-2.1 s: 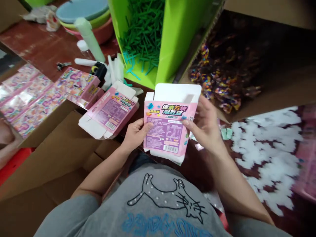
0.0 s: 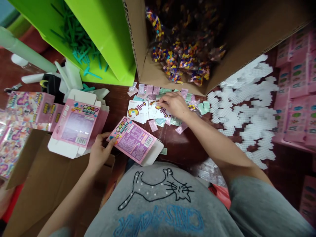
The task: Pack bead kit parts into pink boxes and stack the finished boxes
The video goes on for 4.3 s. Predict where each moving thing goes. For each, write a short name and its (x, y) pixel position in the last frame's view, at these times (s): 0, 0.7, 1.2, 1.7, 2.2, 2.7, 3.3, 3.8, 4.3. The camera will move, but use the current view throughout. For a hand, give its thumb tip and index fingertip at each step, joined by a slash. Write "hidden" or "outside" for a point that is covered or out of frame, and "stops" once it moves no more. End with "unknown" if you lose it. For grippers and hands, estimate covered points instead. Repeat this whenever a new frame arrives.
pink bead kit box: (135, 141) (137, 143) (137, 141) (134, 143) (134, 143) (134, 143) (134, 143) (133, 141) (127, 133)
clear bag of colorful beads: (182, 117) (182, 117) (182, 117) (184, 114) (190, 114) (185, 119) (191, 130) hidden hidden
white pixel pattern card: (158, 110) (158, 110) (158, 110) (165, 111) (166, 109) (174, 114) (178, 126) hidden hidden
left hand: (115, 138)/(110, 135) (122, 149)/(131, 128) (126, 153)/(141, 131) (162, 118)/(168, 98) (164, 101)/(160, 103) (184, 124)/(177, 112) (185, 131)/(182, 128) (121, 154)/(139, 128) (120, 143)/(129, 121)
right hand: (157, 104)/(158, 105) (159, 113)/(149, 107) (169, 103)/(170, 104) (184, 121)/(183, 113) (186, 123)/(184, 116) (176, 128)/(176, 103) (185, 135)/(184, 115) unknown

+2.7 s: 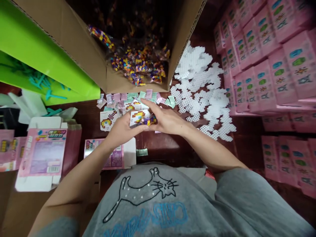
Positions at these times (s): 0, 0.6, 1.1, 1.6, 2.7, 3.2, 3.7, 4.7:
pink bead kit box: (110, 154) (110, 154) (111, 153) (101, 147) (97, 154) (99, 158) (102, 163) (100, 157)
clear bag of colorful beads: (147, 119) (154, 128) hidden hidden (92, 147) hidden hidden hidden
white pixel pattern card: (137, 118) (136, 135) hidden hidden hidden hidden hidden hidden
left hand: (146, 125)/(141, 115) (150, 131)/(150, 128) (105, 169)/(115, 139) (99, 159)/(99, 135) (123, 155)/(80, 154) unknown
right hand: (145, 129)/(139, 107) (148, 135)/(147, 116) unknown

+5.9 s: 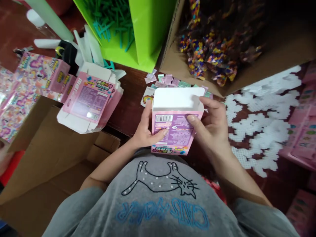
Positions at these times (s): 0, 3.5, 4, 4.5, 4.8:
pink bead kit box: (89, 97) hidden hidden hidden (153, 109)
right hand: (191, 120)/(194, 105) (232, 100)/(225, 95) (172, 101)/(173, 100) (171, 116)/(165, 109) (168, 106)/(161, 97)

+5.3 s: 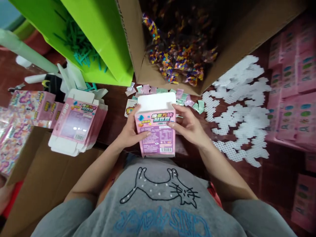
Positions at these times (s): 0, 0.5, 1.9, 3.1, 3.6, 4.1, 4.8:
pink bead kit box: (157, 130) (162, 136) (129, 137) (129, 139) (127, 140) (141, 133) (144, 141)
white pixel pattern card with bead bag: hidden hidden (175, 73) (182, 59) (219, 101) (208, 110) (151, 118)
left hand: (149, 134)/(142, 110) (151, 127)/(151, 121) (109, 134)/(105, 134) (116, 143)/(111, 126) (128, 141)/(136, 122) (139, 134)/(130, 121) (141, 139)/(137, 126)
right hand: (170, 125)/(171, 106) (175, 130)/(174, 124) (166, 64)/(169, 67) (174, 53)/(184, 43) (207, 99)/(217, 95) (202, 106)/(211, 101) (141, 121)/(150, 111)

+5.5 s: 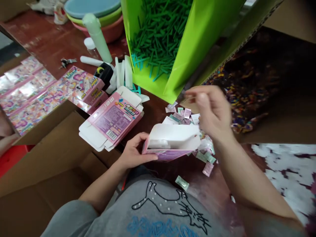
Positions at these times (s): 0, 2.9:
pink bead kit box: (170, 144) (227, 171)
left hand: (158, 156)/(151, 141) (207, 174)/(205, 160)
right hand: (195, 95)/(184, 93) (238, 189)/(249, 175)

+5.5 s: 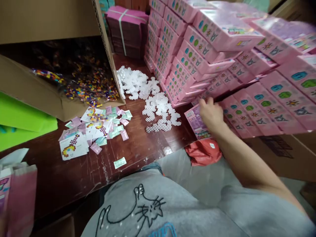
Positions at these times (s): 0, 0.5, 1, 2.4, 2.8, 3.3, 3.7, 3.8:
pink bead kit box: (199, 120) (183, 122) hidden (178, 120) stops
pink bead kit box: hidden hidden outside (35, 168) (22, 170) (73, 186) (78, 184) (78, 184)
white pixel pattern card: hidden hidden hidden (76, 123) (76, 123) (89, 119) (89, 97) (86, 101)
right hand: (202, 101)/(199, 102) (178, 117)/(184, 111) (85, 166)/(47, 169) (93, 144)/(93, 142) (90, 140)/(89, 146) (102, 133)/(103, 136) (84, 92)/(86, 91) (84, 97)/(85, 95)

